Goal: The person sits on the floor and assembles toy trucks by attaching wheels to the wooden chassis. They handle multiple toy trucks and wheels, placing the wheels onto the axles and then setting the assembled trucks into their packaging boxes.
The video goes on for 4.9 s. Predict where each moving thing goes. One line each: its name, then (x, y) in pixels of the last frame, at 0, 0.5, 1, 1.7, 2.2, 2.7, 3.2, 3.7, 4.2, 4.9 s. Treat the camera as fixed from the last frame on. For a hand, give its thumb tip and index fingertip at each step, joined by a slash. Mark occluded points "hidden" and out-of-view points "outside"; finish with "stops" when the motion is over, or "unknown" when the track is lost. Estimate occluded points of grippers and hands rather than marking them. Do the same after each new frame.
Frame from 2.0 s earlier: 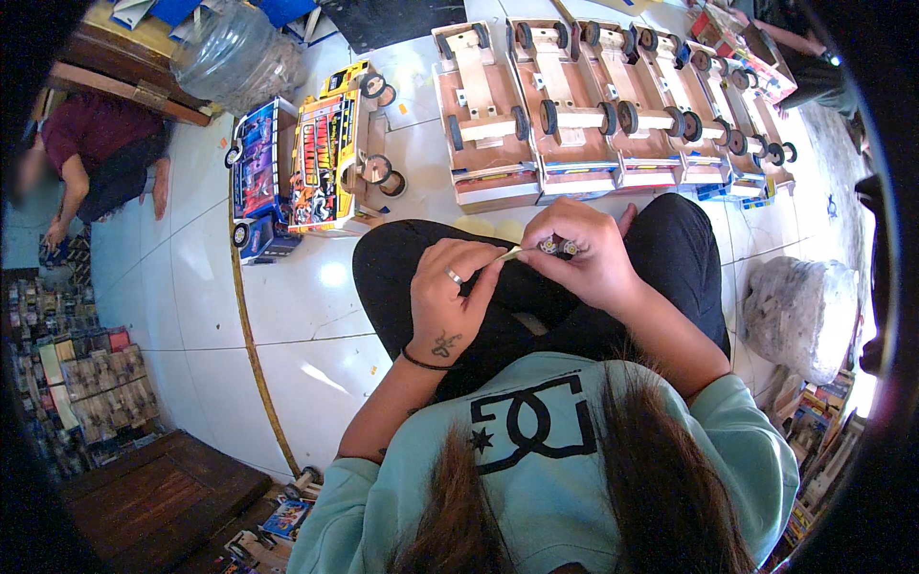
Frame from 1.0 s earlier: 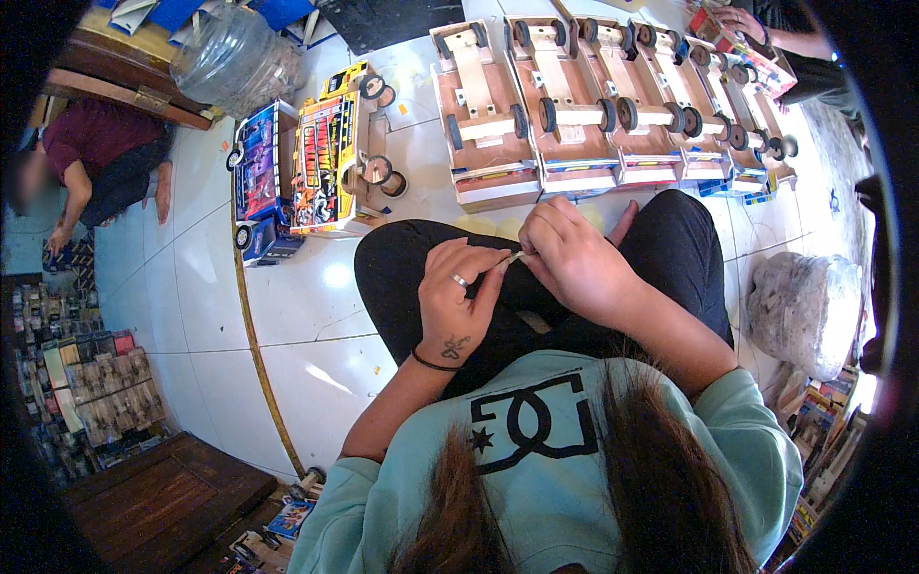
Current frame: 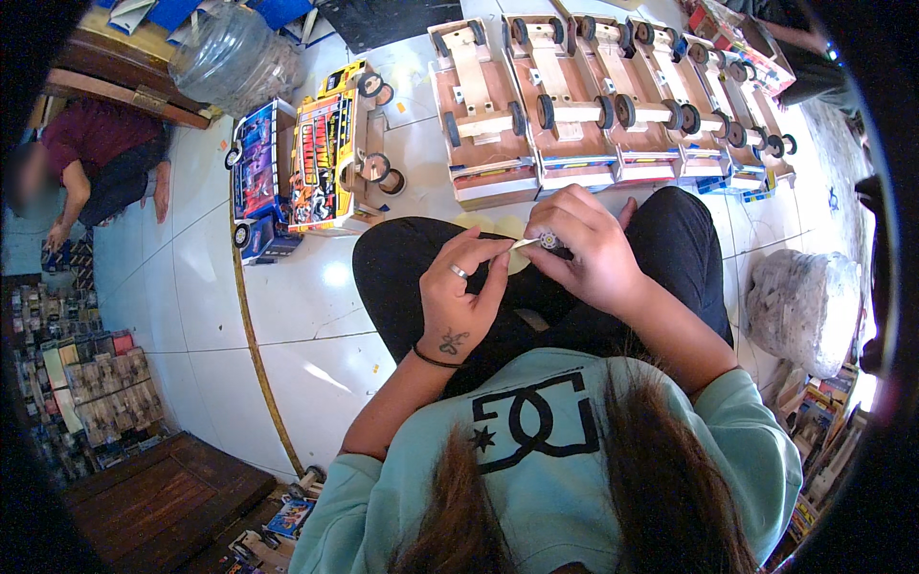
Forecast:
round wheel sticker: (520, 247) (515, 250) (516, 254) (516, 250) (460, 228) (371, 209) (384, 164) stops
left hand: (503, 254)/(505, 245) (502, 256)/(511, 245) (505, 259)/(511, 248) (514, 252)/(509, 243) (444, 229)/(439, 225) (389, 224)/(389, 223) (374, 199)/(358, 178) (393, 199)/(382, 171) (402, 199)/(387, 167) (405, 202)/(380, 160)
right hand: (529, 251)/(537, 236) (531, 252)/(536, 239) (530, 258)/(533, 244) (529, 251)/(532, 241) (541, 284)/(534, 264) (390, 206)/(399, 217) (400, 160)/(412, 164) (400, 162)/(416, 168) (411, 164)/(421, 158) (564, 240)/(559, 229)

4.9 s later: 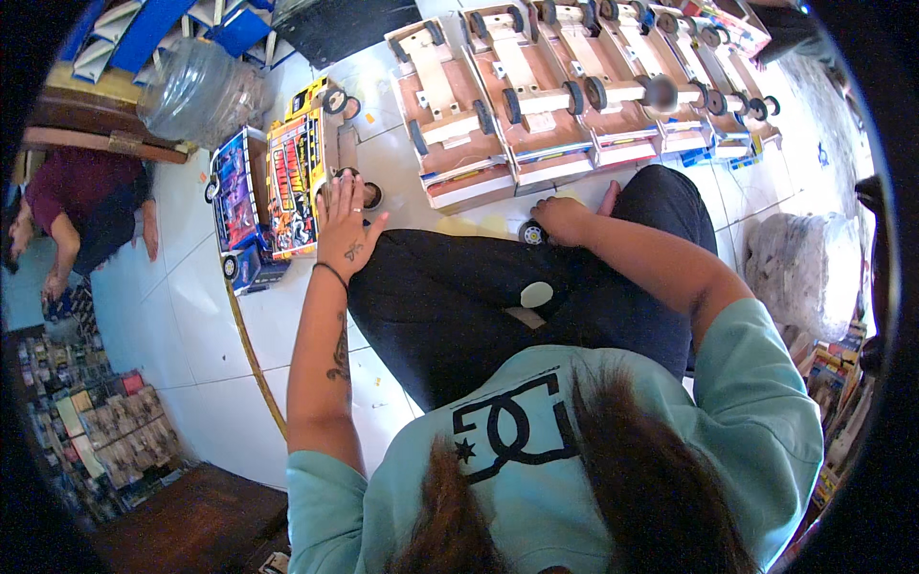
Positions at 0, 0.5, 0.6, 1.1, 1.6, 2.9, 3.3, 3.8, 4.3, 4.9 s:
round wheel sticker: hidden hidden (519, 223) (489, 243) (488, 261) (492, 265) (497, 267) (496, 260) (494, 256) (496, 252)
left hand: (384, 215)/(354, 176) (464, 252)/(445, 219) (488, 257)/(494, 246) (477, 240)/(485, 239) (486, 264)/(488, 254) (482, 273)/(485, 258) (485, 274)/(488, 260) (484, 267)/(487, 254) (481, 265)/(487, 249) (480, 261)/(487, 244)
right hand: (550, 231)/(544, 220) (543, 215)/(546, 210) (540, 225)/(537, 216) (517, 256)/(502, 221) (506, 258)/(510, 249) (513, 266)/(520, 253) (513, 269)/(519, 254) (512, 262)/(514, 246) stops

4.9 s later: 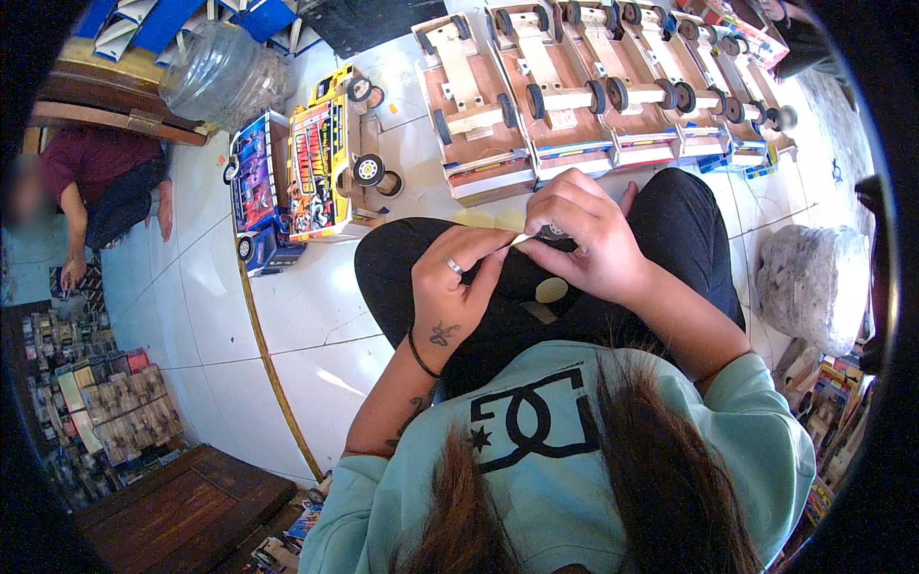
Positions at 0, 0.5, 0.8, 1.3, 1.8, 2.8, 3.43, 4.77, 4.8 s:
round wheel sticker: (517, 240) (516, 252) (515, 248) (518, 243) (513, 245) (470, 231) (413, 162) (383, 90) (383, 91)
left hand: (501, 249)/(508, 232) (502, 259)/(512, 242) (502, 256)/(510, 238) (504, 250)/(509, 233) (502, 253)/(508, 238) (456, 231)/(456, 230) (375, 263)/(345, 256) (354, 319)/(335, 332) (354, 319)/(335, 332)
right hand: (529, 247)/(534, 230) (529, 256)/(532, 241) (528, 252)/(531, 236) (527, 250)/(534, 235) (528, 253)/(532, 237) (547, 288)/(544, 273) (431, 169)/(442, 175) (393, 92)/(407, 95) (393, 92)/(407, 96)

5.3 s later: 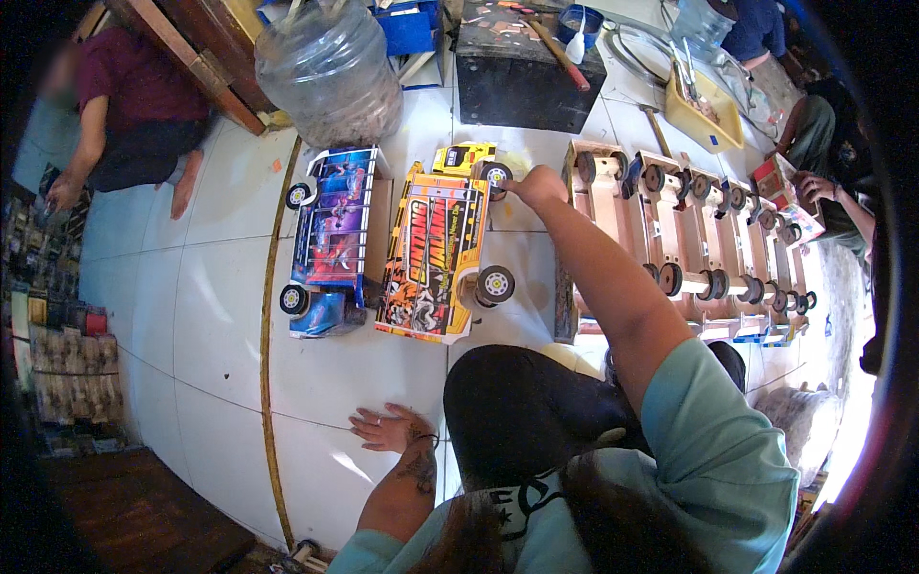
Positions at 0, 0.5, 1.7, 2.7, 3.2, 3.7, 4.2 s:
yellow toy truck: (438, 247) (438, 247) (438, 247) (428, 213) (425, 210) stops
round wheel sticker: (495, 284) (495, 284) (495, 284) (480, 232) (476, 233) stops
round wheel sticker: (497, 178) (493, 174) (500, 172) (472, 142) stops
left hand: (384, 403)/(355, 409) (383, 402)/(356, 410) (389, 401)/(361, 407) (395, 399)/(366, 405) (394, 399)/(365, 404) (380, 392)/(352, 398) (389, 358)/(361, 356)
right hand: (501, 185)/(525, 191) (493, 164)/(497, 183) (516, 176)/(511, 199) (464, 166)/(451, 167) (455, 167)/(458, 171) (526, 439)/(504, 412) (636, 388)/(637, 361)

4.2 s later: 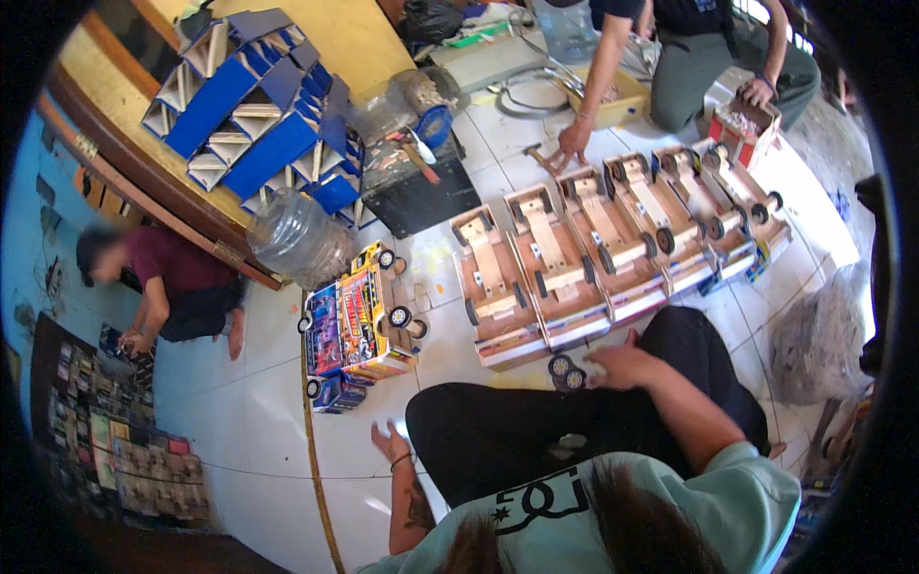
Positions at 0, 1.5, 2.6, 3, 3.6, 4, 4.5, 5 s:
yellow toy truck with wooden chassis: (491, 287) (467, 301) (460, 300) stops
round wheel sticker: hidden hidden hidden hidden hidden (567, 362) (563, 367) (542, 392)
left hand: (390, 419)/(374, 423) (462, 342)/(445, 331) (434, 326)/(447, 309) (428, 338)/(420, 317) (524, 403)/(522, 397) (524, 404)/(522, 397) (526, 391)/(533, 389) (535, 394)/(540, 390)
right hand: (589, 386)/(590, 362) (588, 387)/(591, 372) (588, 389)/(591, 373) (587, 389)/(591, 373) (592, 382)/(594, 368) (578, 373)/(579, 367) (574, 376)/(567, 367) (548, 389)/(541, 370)

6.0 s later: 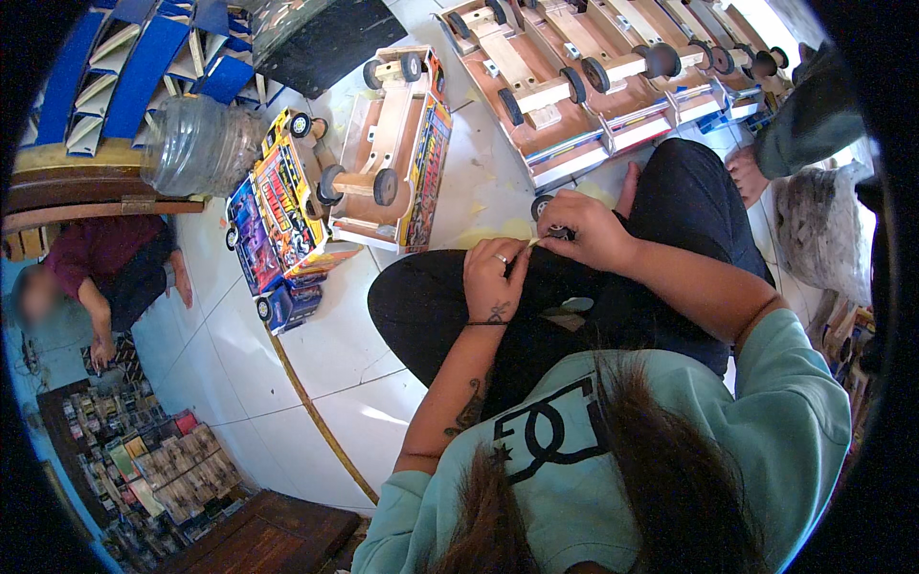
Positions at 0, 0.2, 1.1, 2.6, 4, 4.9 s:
round wheel sticker: (530, 244) (533, 246) (540, 252) (544, 254) (434, 244) (390, 187)
left hand: (526, 253)/(521, 244) (528, 254)/(524, 245) (533, 261)/(531, 250) (536, 258)/(535, 251) (448, 257)/(453, 259) (401, 204)/(365, 198)
right hand: (546, 244)/(547, 232) (546, 247)/(550, 236) (553, 253)/(555, 243) (553, 257)/(554, 246) (451, 243)/(462, 255) (405, 175)/(403, 168)

